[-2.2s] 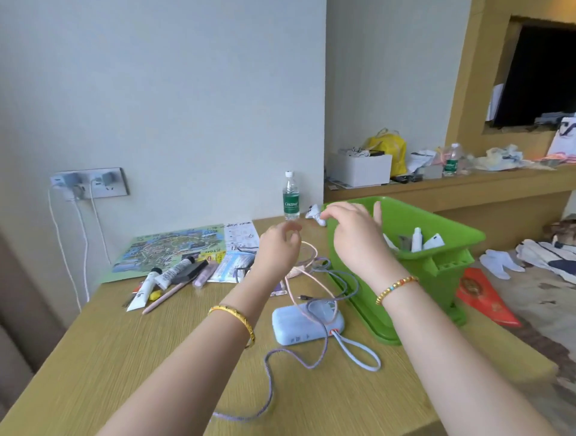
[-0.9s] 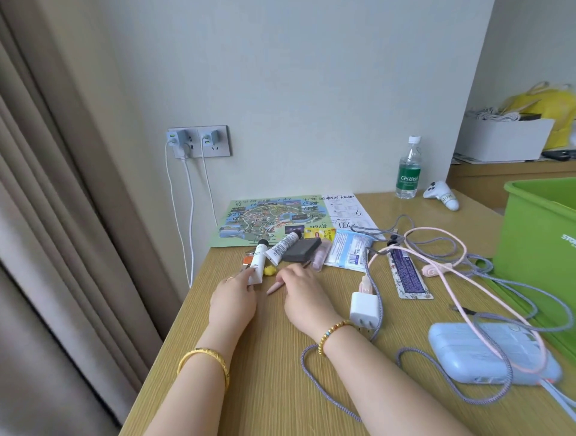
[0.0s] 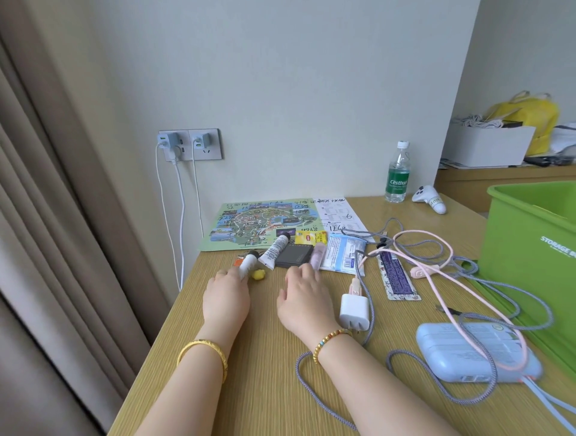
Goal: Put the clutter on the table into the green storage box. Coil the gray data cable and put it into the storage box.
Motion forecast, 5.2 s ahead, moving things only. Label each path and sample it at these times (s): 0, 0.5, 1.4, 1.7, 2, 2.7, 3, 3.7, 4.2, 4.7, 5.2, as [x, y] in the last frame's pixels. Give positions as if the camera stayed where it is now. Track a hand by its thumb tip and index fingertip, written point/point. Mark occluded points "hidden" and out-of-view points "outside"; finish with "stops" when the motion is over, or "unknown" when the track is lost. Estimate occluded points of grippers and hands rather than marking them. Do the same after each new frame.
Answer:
white tube with black cap: [248, 264] [239, 265] outside outside hidden hidden hidden hidden hidden hidden hidden
pink pen: [286, 284] [306, 273] outside outside outside outside stops
gray braided data cable: [300, 364] [300, 364] [300, 364] [300, 364] [300, 364] [300, 364] [340, 355] [416, 398] [330, 302] [379, 308] [323, 309]
white charger with pink cable: [355, 311] [355, 311] [355, 311] [355, 311] [355, 311] [355, 311] [359, 312] [364, 319] [368, 325] stops
left hand: [240, 274]/[237, 275] [240, 272]/[248, 276] outside outside outside [371, 293]/[348, 269] [314, 282]/[318, 271] [398, 315]/[380, 288] [378, 278]/[395, 287] [316, 275]/[327, 281] [407, 297]/[396, 327]
right hand: [282, 286]/[289, 279] [306, 287]/[317, 252] outside outside outside [411, 300]/[409, 291] [375, 298]/[355, 280] [415, 311]/[406, 319] [400, 291]/[391, 284] [440, 282]/[419, 261] [401, 291]/[377, 271]

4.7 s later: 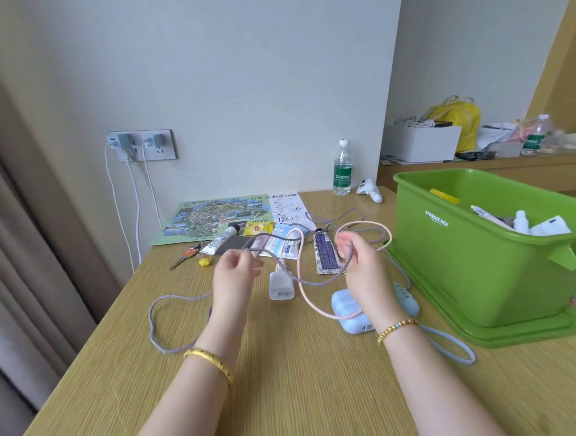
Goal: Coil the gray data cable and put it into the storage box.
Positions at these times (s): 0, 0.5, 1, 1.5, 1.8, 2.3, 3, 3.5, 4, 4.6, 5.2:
gray braided data cable: [292, 274] [230, 298] [281, 300] [317, 343] [306, 332] [311, 331] hidden [258, 337] [252, 328] [258, 320] [281, 289]
left hand: [246, 253]/[255, 257] [315, 263]/[301, 286] [270, 232]/[291, 248] [257, 245]/[252, 261] [283, 246]/[283, 253] [308, 274]/[325, 262] [267, 246]/[275, 247] [254, 238]/[265, 239] [222, 260]/[221, 261] [261, 232]/[263, 259] [306, 257]/[302, 287]
right hand: [350, 253]/[334, 237] [316, 261]/[298, 247] [342, 258]/[335, 242] [316, 256]/[310, 232] [308, 275]/[282, 244] [305, 264]/[287, 256] [306, 252]/[305, 247] [324, 245]/[316, 255] [340, 237]/[331, 244] [310, 257]/[307, 260] [319, 256]/[307, 248]

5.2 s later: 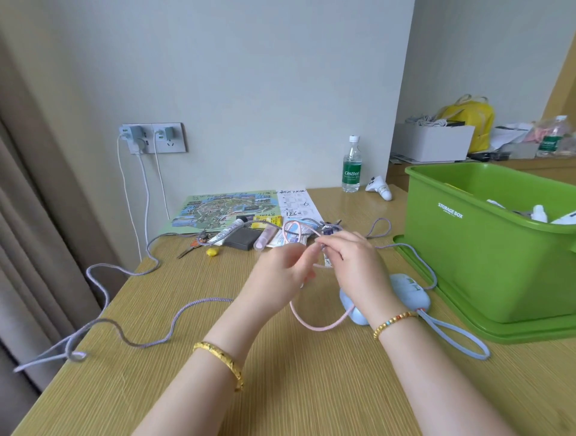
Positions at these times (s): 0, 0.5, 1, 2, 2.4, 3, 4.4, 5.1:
gray braided data cable: [301, 229] [285, 230] [292, 217] [267, 242] [280, 271] [290, 224] [284, 211] [284, 226]
left hand: [316, 244]/[311, 275] [262, 234]/[264, 207] [279, 203]/[267, 221] [225, 198]/[232, 213] [256, 223]/[251, 226] [250, 207]/[274, 235] [253, 213]/[247, 197] [281, 238]/[294, 245]
right hand: [328, 246]/[316, 238] [320, 250]/[308, 242] [312, 241]/[303, 219] [324, 245]/[323, 248] [324, 224]/[322, 224] [320, 237]/[320, 243] [294, 233]/[283, 243] [280, 242]/[286, 251]

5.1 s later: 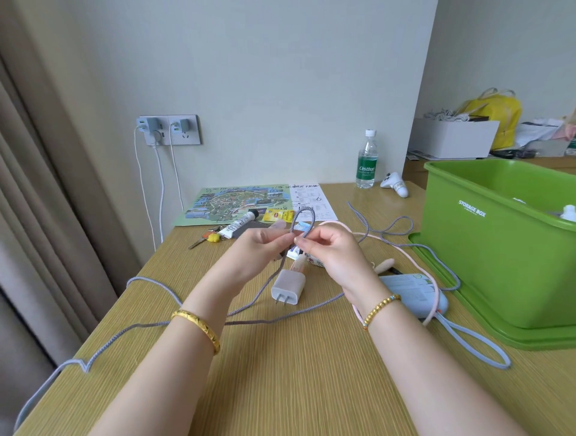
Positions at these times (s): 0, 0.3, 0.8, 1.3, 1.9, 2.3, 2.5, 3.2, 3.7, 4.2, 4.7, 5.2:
gray braided data cable: [297, 220] [281, 236] [268, 233] [279, 249] [295, 230] [291, 220] [276, 203] [245, 227] [205, 203] [287, 234] [285, 225] [283, 238]
left hand: [293, 232]/[307, 239] [289, 246]/[298, 252] [254, 209]/[255, 206] [237, 230]/[247, 209] [303, 244]/[302, 267] [287, 229]/[287, 254] [271, 205]/[275, 233] [227, 200]/[251, 207] [208, 201]/[219, 209] [308, 257]/[286, 260] [287, 236]/[295, 255] [284, 244]/[293, 269]
right hand: [292, 237]/[299, 246] [288, 238]/[290, 247] [272, 257]/[268, 261] [334, 209]/[331, 227] [324, 194]/[306, 203] [323, 211]/[309, 216] [317, 214]/[312, 220] [268, 265]/[274, 293] [291, 224]/[302, 244] [333, 200]/[316, 199] [322, 204]/[309, 202] [289, 243]/[282, 231]

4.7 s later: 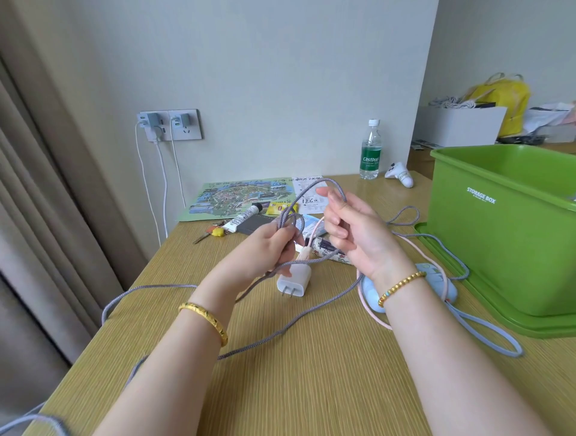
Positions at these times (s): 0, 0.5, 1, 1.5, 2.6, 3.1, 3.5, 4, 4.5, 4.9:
gray braided data cable: [290, 216] [288, 229] [290, 233] [291, 235] [259, 219] [255, 221] [262, 222] [207, 197] [297, 239] [293, 221]
left hand: [292, 227]/[301, 247] [289, 235]/[299, 260] [298, 231]/[303, 240] [297, 231]/[297, 252] [250, 196]/[262, 208] [243, 194]/[266, 196] [260, 202]/[272, 207] [210, 199]/[219, 203] [311, 258]/[308, 252] [295, 222]/[292, 239]
right hand: [326, 194]/[314, 192] [294, 234]/[287, 222] [298, 228]/[304, 230] [302, 235]/[291, 225] [316, 207]/[310, 219] [285, 231]/[288, 256] [276, 247]/[279, 272] [297, 228]/[311, 246] [306, 207]/[291, 219] [313, 206]/[304, 197]

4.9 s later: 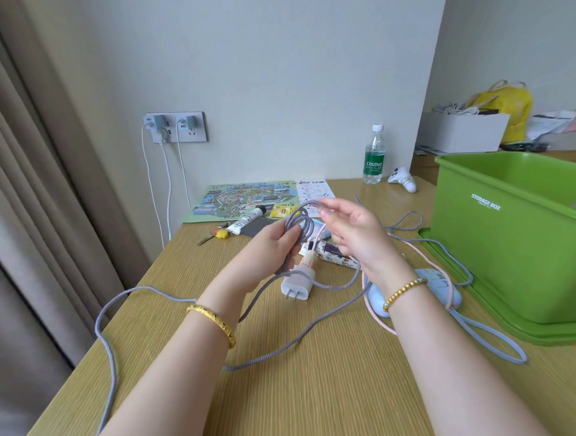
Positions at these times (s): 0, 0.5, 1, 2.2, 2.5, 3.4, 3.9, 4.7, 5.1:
gray braided data cable: [299, 225] [303, 237] [281, 221] [265, 227] [234, 213] [309, 241] [302, 243] [269, 222] [263, 221]
left hand: [300, 226]/[298, 242] [305, 241]/[301, 258] [284, 206]/[286, 233] [260, 203]/[274, 212] [234, 202]/[244, 207] [324, 247]/[323, 262] [303, 244]/[308, 257] [269, 201]/[284, 218] [258, 199]/[281, 206]
right hand: [318, 210]/[310, 201] [309, 232]/[306, 228] [329, 206]/[325, 214] [277, 258]/[280, 279] [288, 262]/[288, 273] [316, 208]/[312, 227] [307, 235]/[303, 226] [320, 217]/[313, 226] [280, 262]/[277, 269]

